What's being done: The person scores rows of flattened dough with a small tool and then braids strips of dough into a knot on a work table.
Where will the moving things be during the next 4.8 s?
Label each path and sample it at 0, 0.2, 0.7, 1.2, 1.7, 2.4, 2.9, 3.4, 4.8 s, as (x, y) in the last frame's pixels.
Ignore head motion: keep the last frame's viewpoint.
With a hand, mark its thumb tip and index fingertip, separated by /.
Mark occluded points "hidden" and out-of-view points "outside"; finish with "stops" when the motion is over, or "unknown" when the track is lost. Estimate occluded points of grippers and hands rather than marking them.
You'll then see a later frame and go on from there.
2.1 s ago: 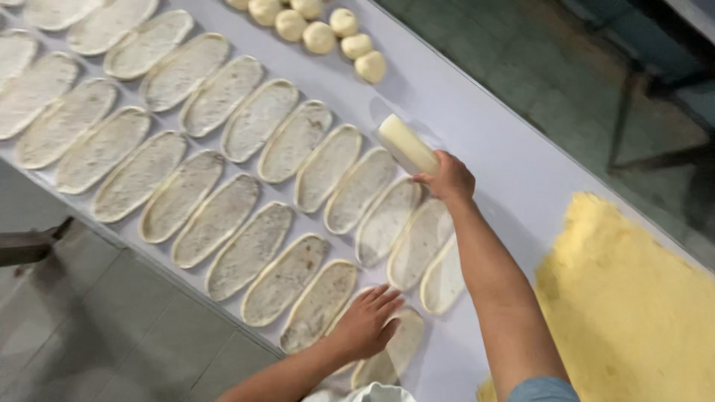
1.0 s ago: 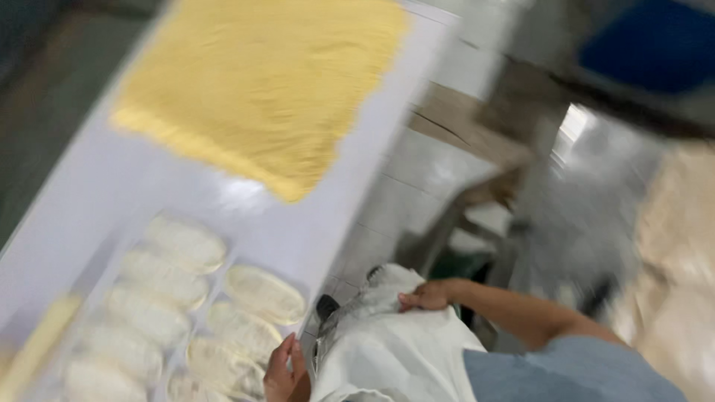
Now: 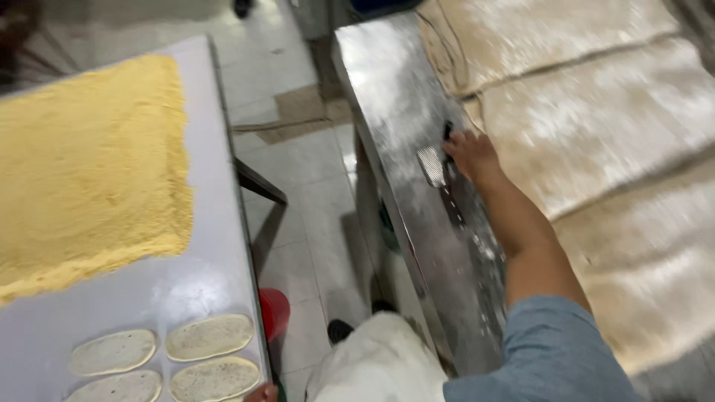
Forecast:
black-handled knife: (449, 152) (457, 178) (531, 179) (354, 193) (220, 174) (254, 188) (225, 152) (315, 189) (203, 192)
left hand: (268, 365)/(263, 361) (265, 360)/(261, 357) (214, 364)/(212, 355) outside outside outside outside outside outside/(200, 401)
right hand: (459, 156)/(448, 148) (459, 177)/(452, 173) (530, 145)/(529, 140) (351, 199)/(353, 181) (238, 174)/(214, 152) (283, 191)/(248, 173) (252, 155)/(225, 138) (339, 184)/(314, 170) (219, 189)/(192, 176)

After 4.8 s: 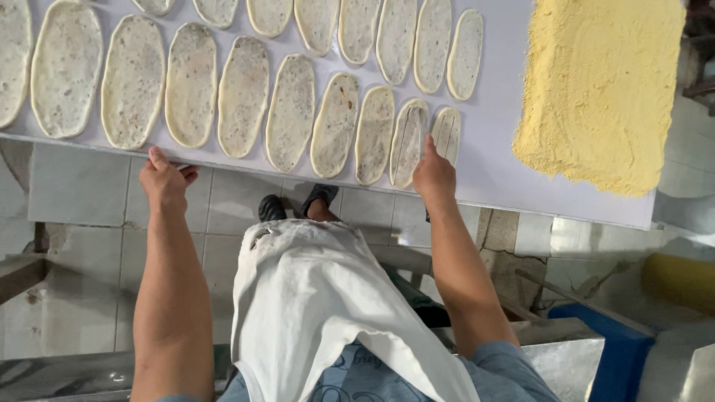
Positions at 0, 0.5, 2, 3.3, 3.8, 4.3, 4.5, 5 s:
black-handled knife: (426, 151) (402, 198) (395, 234) (471, 120) (496, 89) (477, 120) (480, 142) (456, 64)
left hand: (152, 147)/(172, 152) (159, 139)/(177, 147) (163, 135)/(180, 145) (162, 154)/(179, 152) (164, 160)/(179, 161) (164, 168)/(178, 167) (165, 163)/(181, 162) (169, 160)/(183, 163)
right hand: (423, 160)/(431, 134) (403, 216)/(410, 186) (398, 251)/(403, 222) (471, 137)/(481, 107) (495, 98)/(503, 73) (475, 135)/(485, 106) (481, 162)/(487, 136) (452, 71)/(459, 42)

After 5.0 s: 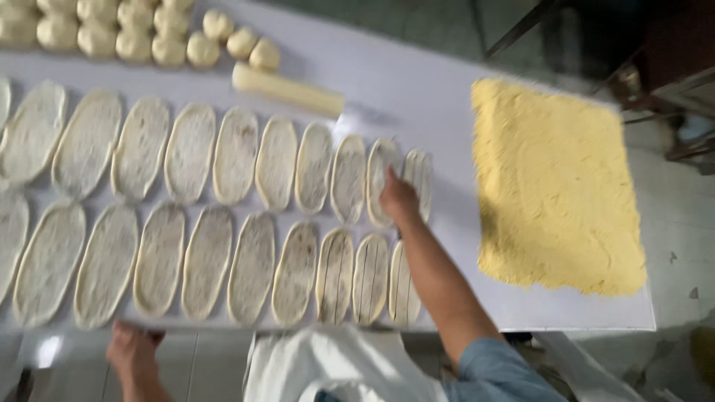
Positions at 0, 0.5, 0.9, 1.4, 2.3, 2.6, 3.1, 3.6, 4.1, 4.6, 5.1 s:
black-handled knife: (390, 179) (393, 255) (405, 179) (395, 208) (356, 185) (351, 227) (363, 187) (364, 246) (339, 261) (316, 343) (338, 255)
left hand: (118, 311)/(136, 308) (123, 304)/(141, 300) (119, 314)/(138, 308) (117, 313)/(141, 310) (117, 325)/(138, 324) (131, 311)/(149, 315) (123, 315)/(138, 321) (135, 309)/(147, 314) (173, 296)/(180, 307) stops
right hand: (387, 185)/(389, 160) (399, 279)/(399, 249) (405, 186)/(409, 162) (395, 227)/(401, 197) (353, 187)/(359, 161) (351, 240)/(357, 210) (362, 192)/(368, 168) (365, 259)/(368, 227) (339, 267)/(343, 240) (320, 364)/(323, 328) (338, 264)/(343, 234)

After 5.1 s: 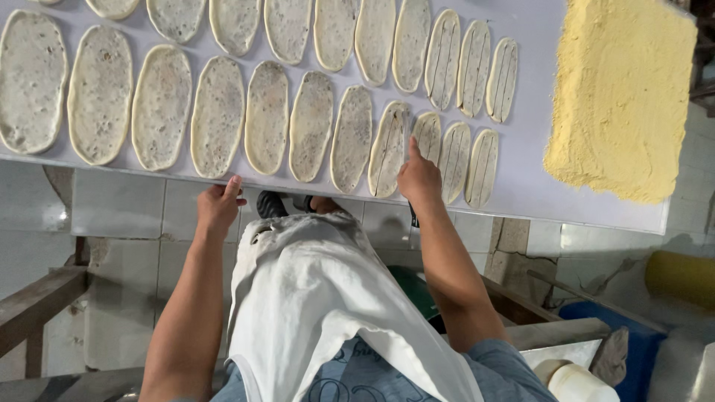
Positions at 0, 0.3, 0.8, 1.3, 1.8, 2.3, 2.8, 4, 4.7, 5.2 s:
black-handled knife: (408, 156) (395, 237) (372, 163) (363, 232) (392, 156) (339, 168) (345, 247) (359, 207) (377, 157) (348, 171)
left hand: (236, 178)/(239, 190) (238, 177)/(241, 190) (236, 186)/(231, 183) (235, 184)/(229, 184) (231, 182)/(226, 178) unknown
right hand: (407, 164)/(415, 136) (397, 250)/(404, 221) (371, 171)/(379, 142) (371, 251)/(370, 219) (386, 171)/(396, 142) (334, 205)/(343, 163) (345, 263)/(347, 229) (358, 229)/(366, 195) (374, 173)/(385, 142) (350, 190)/(357, 158)

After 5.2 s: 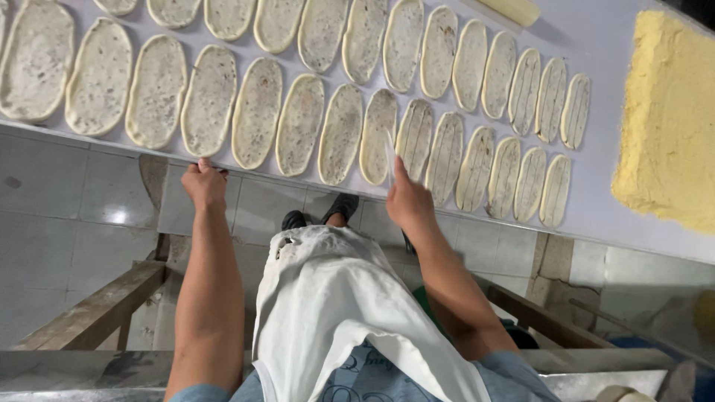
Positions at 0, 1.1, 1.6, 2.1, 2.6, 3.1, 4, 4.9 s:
black-handled knife: (393, 171) (393, 150) (385, 218) (367, 154) (352, 208) (380, 150) (334, 145) (347, 133)
left hand: (202, 156)/(213, 165) (202, 159)/(213, 170) (208, 170)/(217, 178) (137, 162)/(143, 158) (126, 152)/(139, 153) (127, 144)/(139, 150) (136, 146)/(146, 154) (144, 140)/(150, 150)
right hand: (395, 189)/(402, 160) (391, 162)/(399, 131) (391, 243)/(392, 210) (364, 166)/(374, 137) (349, 230)/(359, 201) (378, 158)/(388, 128) (331, 153)/(342, 123) (342, 144)/(352, 114)

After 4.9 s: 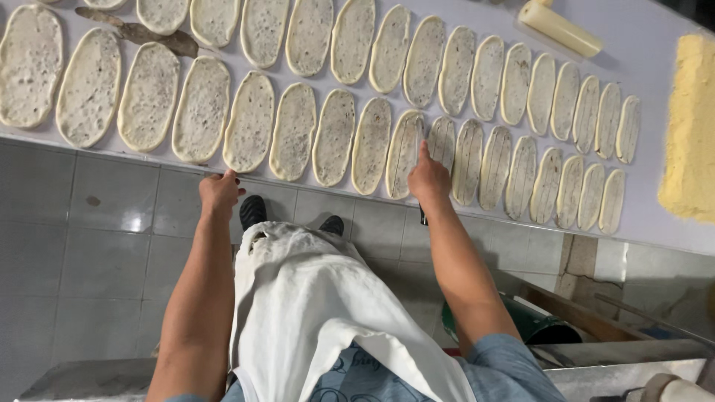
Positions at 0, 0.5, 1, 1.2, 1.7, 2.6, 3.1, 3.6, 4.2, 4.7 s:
black-handled knife: (421, 156) (404, 222) (377, 153) (370, 214) (390, 155) (346, 148) (333, 210) (353, 137) (337, 176) (314, 160)
left hand: (231, 168)/(235, 177) (233, 168)/(238, 178) (241, 174)/(244, 184) (246, 173)/(248, 184) (155, 191)/(161, 187) (133, 158)/(133, 153) (135, 156)/(134, 150) (138, 156)/(139, 155) (148, 154)/(150, 157) (157, 155)/(157, 157)
right hand: (417, 166)/(426, 138) (405, 235)/(411, 206) (373, 169)/(382, 138) (370, 235)/(378, 202) (388, 168)/(398, 139) (346, 163)/(355, 133) (334, 236)/(341, 202) (352, 149)/(360, 119) (337, 198)/(344, 168) (312, 178)/(320, 146)

